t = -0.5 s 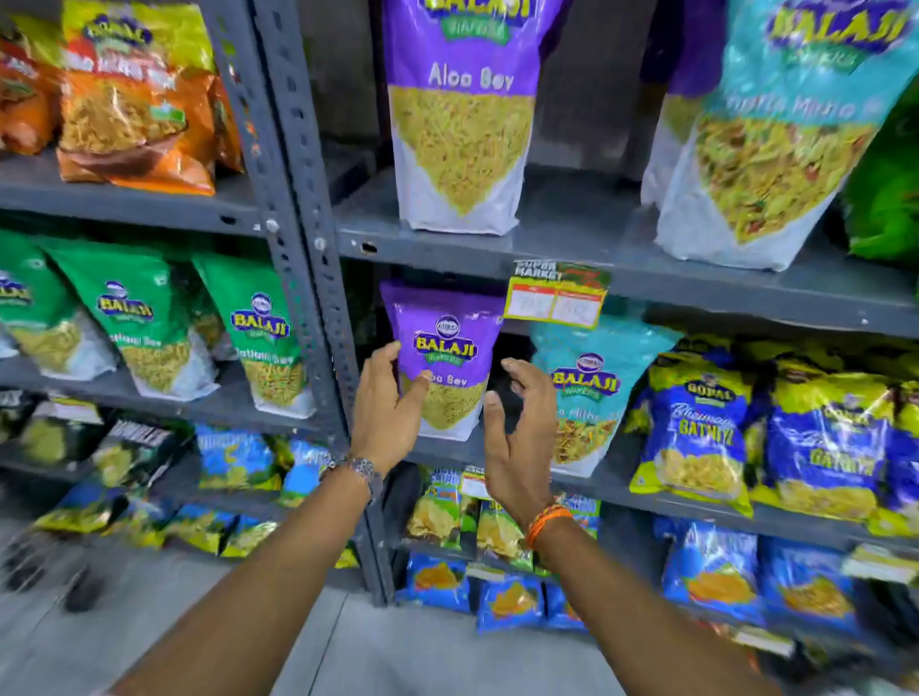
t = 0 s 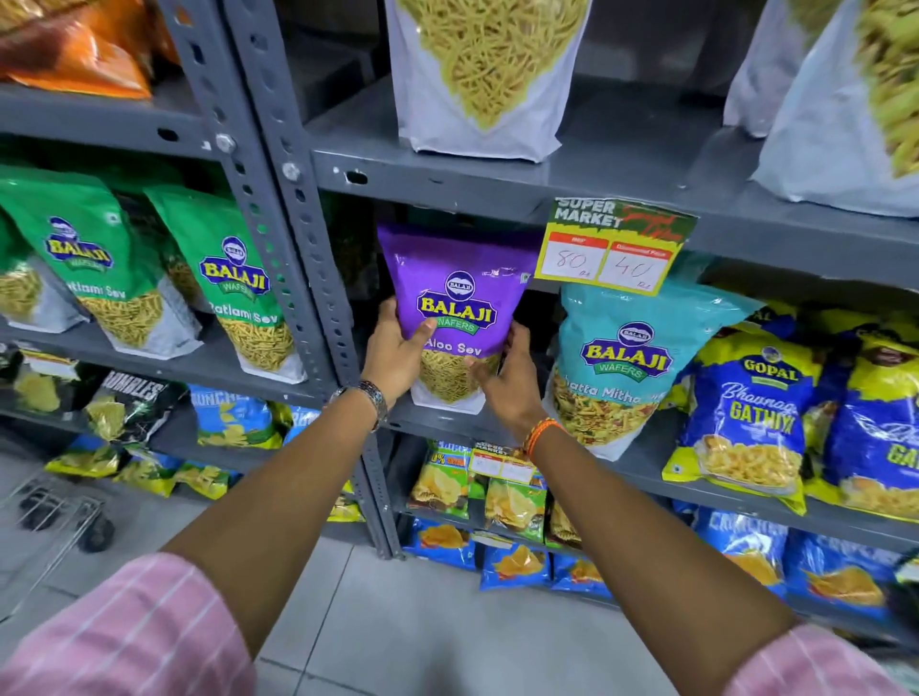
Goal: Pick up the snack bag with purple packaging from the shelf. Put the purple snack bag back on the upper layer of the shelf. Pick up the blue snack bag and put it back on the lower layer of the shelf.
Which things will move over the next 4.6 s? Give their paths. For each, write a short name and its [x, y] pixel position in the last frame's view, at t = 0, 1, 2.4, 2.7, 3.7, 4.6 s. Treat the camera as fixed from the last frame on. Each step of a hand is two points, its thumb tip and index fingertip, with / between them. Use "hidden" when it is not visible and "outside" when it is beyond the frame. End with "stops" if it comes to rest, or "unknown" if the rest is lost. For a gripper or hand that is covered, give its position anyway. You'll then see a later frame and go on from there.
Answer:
purple Balaji Aloo Sev snack bag: [454, 320] [472, 414] outside stops
teal-blue Balaji Khatta Mitha snack bag: [856, 86] [856, 86] [856, 86] outside outside [439, 341]
left hand: [433, 316]/[409, 307] [422, 442]/[366, 372] outside outside outside/[827, 151] [460, 423]/[407, 368]
right hand: [468, 364]/[500, 323] [525, 455]/[537, 395] outside outside outside [469, 359]/[481, 322]

